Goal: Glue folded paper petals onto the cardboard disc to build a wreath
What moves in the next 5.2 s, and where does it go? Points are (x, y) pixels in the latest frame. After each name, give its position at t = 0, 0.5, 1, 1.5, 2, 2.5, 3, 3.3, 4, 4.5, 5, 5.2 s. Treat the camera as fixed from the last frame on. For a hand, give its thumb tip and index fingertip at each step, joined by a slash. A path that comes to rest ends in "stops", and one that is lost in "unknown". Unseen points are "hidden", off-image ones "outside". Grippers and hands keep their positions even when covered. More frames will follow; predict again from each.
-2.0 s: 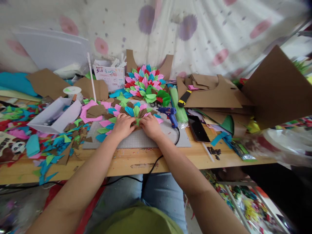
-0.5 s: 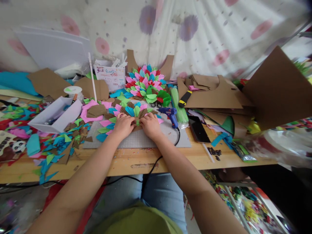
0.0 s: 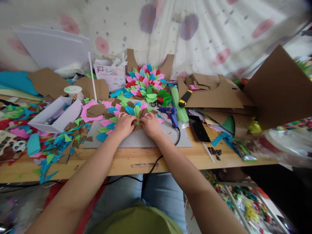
left hand: (135, 124)/(136, 123) (135, 124)/(135, 125) (137, 123)/(139, 119) (136, 120)/(137, 121) (132, 116)/(131, 115) (132, 116)/(127, 111) (133, 115)/(129, 108) (138, 119)/(139, 120) (136, 118)/(135, 121) (140, 119)/(139, 119) (137, 120)/(137, 122) (137, 120)/(135, 122)
right hand: (141, 122)/(140, 123) (141, 122)/(140, 122) (140, 121)/(139, 121) (140, 121)/(139, 120) (145, 118)/(145, 119) (142, 118)/(142, 119) (142, 118)/(143, 119) (140, 119)/(140, 120) stops

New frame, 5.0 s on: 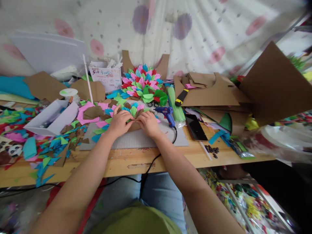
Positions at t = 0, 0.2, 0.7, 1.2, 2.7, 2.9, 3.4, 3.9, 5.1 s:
left hand: (133, 121)/(134, 122) (133, 121)/(131, 122) (130, 120)/(128, 122) (130, 120)/(125, 122) (127, 115)/(123, 108) (127, 116)/(123, 109) (126, 116)/(123, 110) (127, 117)/(125, 110) (113, 109)/(108, 103)
right hand: (136, 121)/(136, 121) (136, 120)/(136, 121) (136, 120)/(137, 121) (137, 120)/(137, 121) (134, 122)/(132, 122) (134, 122)/(132, 122) (134, 122)/(133, 123) (133, 126)/(131, 127) (138, 120)/(138, 121)

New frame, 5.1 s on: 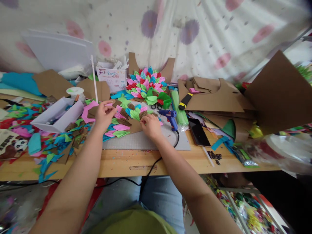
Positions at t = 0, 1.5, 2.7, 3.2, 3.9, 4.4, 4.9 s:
blue hot glue gun: (170, 116) (170, 116) (169, 114) (155, 113) (145, 120) (145, 119) (147, 118)
green folded paper petal: (135, 115) (127, 117) (115, 115) stops
left hand: (117, 109)/(112, 103) (122, 117)/(123, 112) (118, 113)/(119, 113) stops
right hand: (141, 121)/(141, 123) (135, 122)/(134, 122) (164, 119)/(168, 117) (150, 117)/(153, 121) (141, 124)/(147, 126) (141, 124)/(147, 126) (143, 122)/(148, 124)

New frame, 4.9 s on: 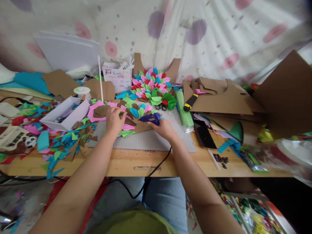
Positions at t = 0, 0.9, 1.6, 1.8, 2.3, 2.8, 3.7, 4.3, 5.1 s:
blue hot glue gun: (152, 118) (176, 115) stops
green folded paper petal: (121, 115) (128, 120) (133, 121) (133, 120) (133, 118) stops
left hand: (124, 113)/(125, 113) (132, 117)/(133, 118) (133, 120)/(135, 120) (133, 119)/(135, 118) (124, 113)/(127, 111) (124, 113)/(127, 112) (124, 114)/(127, 112) (124, 116)/(125, 113) (124, 117)/(125, 114)
right hand: (148, 122)/(153, 124) (173, 115)/(179, 112) (136, 120)/(137, 121) (136, 120)/(137, 120) (140, 121)/(139, 122) stops

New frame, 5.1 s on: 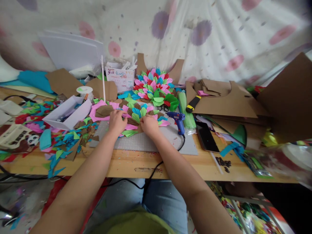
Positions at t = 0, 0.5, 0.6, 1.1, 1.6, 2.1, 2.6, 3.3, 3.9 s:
green folded paper petal: (136, 118) (136, 118) (136, 118) (136, 117) (137, 119) (136, 118) (137, 117) (141, 123) (141, 123)
left hand: (126, 117)/(127, 114) (119, 114)/(123, 111) (117, 113)/(121, 110) (124, 113)/(126, 111) (135, 123)/(138, 120) (127, 117)/(133, 113) (117, 113)/(122, 107) (119, 106)/(117, 105) (126, 107)/(123, 107)
right hand: (142, 121)/(141, 122) (142, 121)/(141, 121) (141, 121)/(141, 121) (142, 121)/(141, 121) (142, 121)/(141, 122) (143, 122)/(139, 122) (142, 122)/(139, 123) (155, 123)/(150, 123) (160, 129)/(158, 130)

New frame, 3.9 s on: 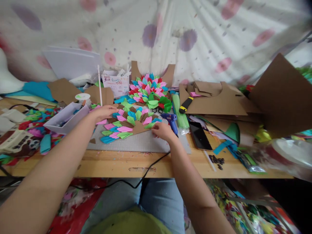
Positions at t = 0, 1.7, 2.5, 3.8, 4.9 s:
cardboard wreath base with colorful petals: (131, 124) (132, 130) (132, 126) stops
pink paper piece: hidden hidden hidden (128, 101) (143, 121)
left hand: (121, 111)/(118, 112) (121, 118)/(120, 114) (101, 111)/(105, 108) (126, 103)/(125, 105) (137, 120)/(140, 119)
right hand: (154, 130)/(152, 132) (155, 125)/(154, 126) (149, 123)/(148, 120) (153, 122)/(151, 120) (149, 123)/(146, 123)

